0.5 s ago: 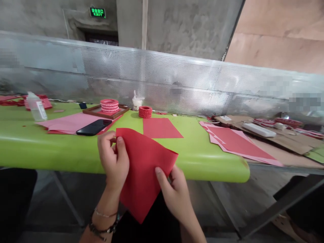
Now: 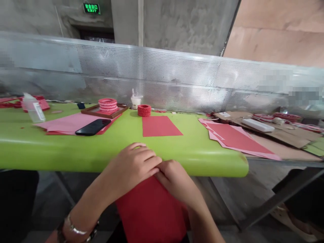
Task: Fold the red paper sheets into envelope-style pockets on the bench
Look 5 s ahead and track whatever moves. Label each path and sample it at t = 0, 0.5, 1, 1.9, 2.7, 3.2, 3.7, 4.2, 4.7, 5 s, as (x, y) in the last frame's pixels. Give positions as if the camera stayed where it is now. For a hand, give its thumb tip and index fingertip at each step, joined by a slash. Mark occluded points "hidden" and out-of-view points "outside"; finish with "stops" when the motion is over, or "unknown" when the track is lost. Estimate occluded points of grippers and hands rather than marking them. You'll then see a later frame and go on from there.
red paper sheet: (151, 213) (148, 198) (133, 196) (137, 160) (151, 178) (153, 157) (151, 147) (154, 140) (152, 137) (151, 143)
left hand: (157, 162)/(157, 166) (117, 165)/(128, 164) (145, 166)/(137, 179) (130, 140)/(132, 141) (128, 139)/(122, 147) (116, 133)/(115, 142) (114, 131)/(114, 138) (126, 130)/(127, 124) (132, 130)/(129, 131) (134, 126)/(132, 128)
right hand: (153, 169)/(152, 179) (175, 168)/(178, 180) (145, 170)/(142, 175) (152, 149)/(152, 154) (151, 148)/(153, 157) (168, 135)/(172, 145) (171, 125)/(171, 135) (168, 122)/(168, 131) (170, 127)/(168, 131) (163, 126)/(170, 116)

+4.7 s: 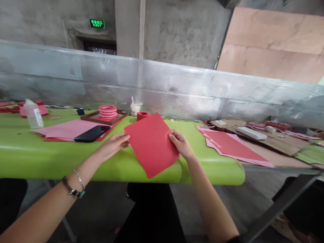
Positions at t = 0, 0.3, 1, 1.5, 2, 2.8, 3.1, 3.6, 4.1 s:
red paper sheet: (152, 144) (151, 151) (153, 163) (155, 160) (158, 156) (154, 168) (150, 157) (149, 159) (159, 160)
left hand: (132, 137)/(130, 138) (136, 133)/(133, 135) (152, 126)/(144, 131) (119, 135)/(115, 131) (144, 129)/(145, 134) (140, 122)/(142, 127) (142, 125)/(143, 129) (131, 131)/(131, 136) (125, 148)/(126, 144)
right hand: (169, 134)/(167, 138) (162, 134)/(169, 124) (149, 138)/(148, 121) (185, 126)/(186, 134) (185, 125)/(188, 133) (181, 125)/(179, 135) (183, 125)/(183, 136) (183, 127)/(187, 139) (189, 126)/(188, 135)

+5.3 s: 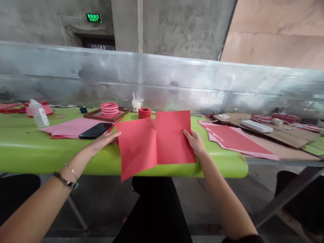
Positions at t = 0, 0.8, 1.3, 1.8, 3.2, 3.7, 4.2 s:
red paper sheet: (159, 140) (162, 140) (163, 145) (162, 145) (175, 133) (178, 132) (184, 130)
left hand: (124, 133)/(125, 135) (133, 130)/(133, 135) unknown
right hand: (182, 130)/(180, 135) (187, 129)/(183, 132) (188, 127)/(183, 133) (182, 133)/(181, 139) (193, 128)/(190, 132) (196, 127)/(193, 132) (199, 127)/(196, 132)

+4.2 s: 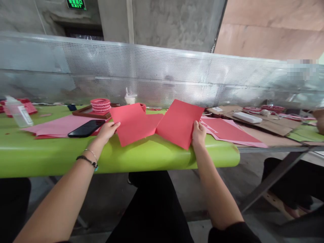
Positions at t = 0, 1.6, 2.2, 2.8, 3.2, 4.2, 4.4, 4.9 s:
red paper sheet: (180, 124) (188, 119) (188, 113) (154, 116) (147, 113) (156, 120) stops
red paper half sheet: (133, 124) (128, 123) (147, 133) (144, 139) stops
left hand: (121, 123)/(119, 128) (116, 124)/(116, 123) (132, 131)/(131, 135) (147, 106)/(153, 110) (142, 107)/(142, 109) (157, 116)/(156, 117) (157, 118)/(155, 120) (158, 120)/(157, 119)
right hand: (194, 120)/(192, 126) (203, 121)/(199, 126) (195, 121)/(199, 124) (166, 119)/(160, 110) (164, 116)/(159, 117) (157, 114)/(157, 112) (158, 114)/(158, 114) (158, 116)/(159, 114)

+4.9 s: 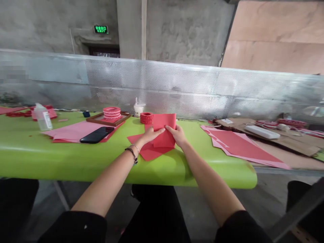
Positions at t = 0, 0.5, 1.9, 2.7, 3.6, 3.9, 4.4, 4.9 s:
left hand: (165, 130)/(164, 130) (165, 130)/(164, 129) (169, 137)/(164, 143) (169, 136)/(166, 141) (169, 136)/(164, 143) (169, 137)/(164, 144) (169, 138)/(161, 145) (169, 138)/(160, 146)
right hand: (165, 126)/(166, 125) (164, 127)/(165, 124) (172, 121)/(172, 121) (175, 118)/(174, 121) (175, 117)/(172, 125) (178, 116)/(174, 124) (187, 114)/(182, 123) (184, 115)/(182, 124)

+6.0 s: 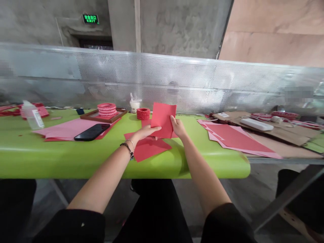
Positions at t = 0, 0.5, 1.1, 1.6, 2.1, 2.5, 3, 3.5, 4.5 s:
red paper sheet: (164, 120) (161, 118) (157, 114) (155, 113) (155, 112) (175, 106) (156, 152) (159, 139) (161, 135)
red paper half sheet: (148, 148) (148, 148) (148, 148) (148, 148) (148, 148) (147, 140) (141, 140) stops
left hand: (164, 128)/(164, 129) (162, 126)/(163, 127) (159, 122)/(161, 123) (158, 120)/(158, 123) (160, 120)/(159, 127) (164, 135)/(163, 132) (157, 133)/(157, 135) (148, 132)/(144, 137) (156, 124)/(150, 129)
right hand: (169, 115)/(171, 126) (166, 116)/(171, 128) (164, 118)/(168, 132) (164, 118)/(169, 131) (164, 119)/(165, 123) (182, 112)/(178, 118) (157, 135)/(160, 138) (163, 123)/(164, 128) (164, 124)/(161, 126)

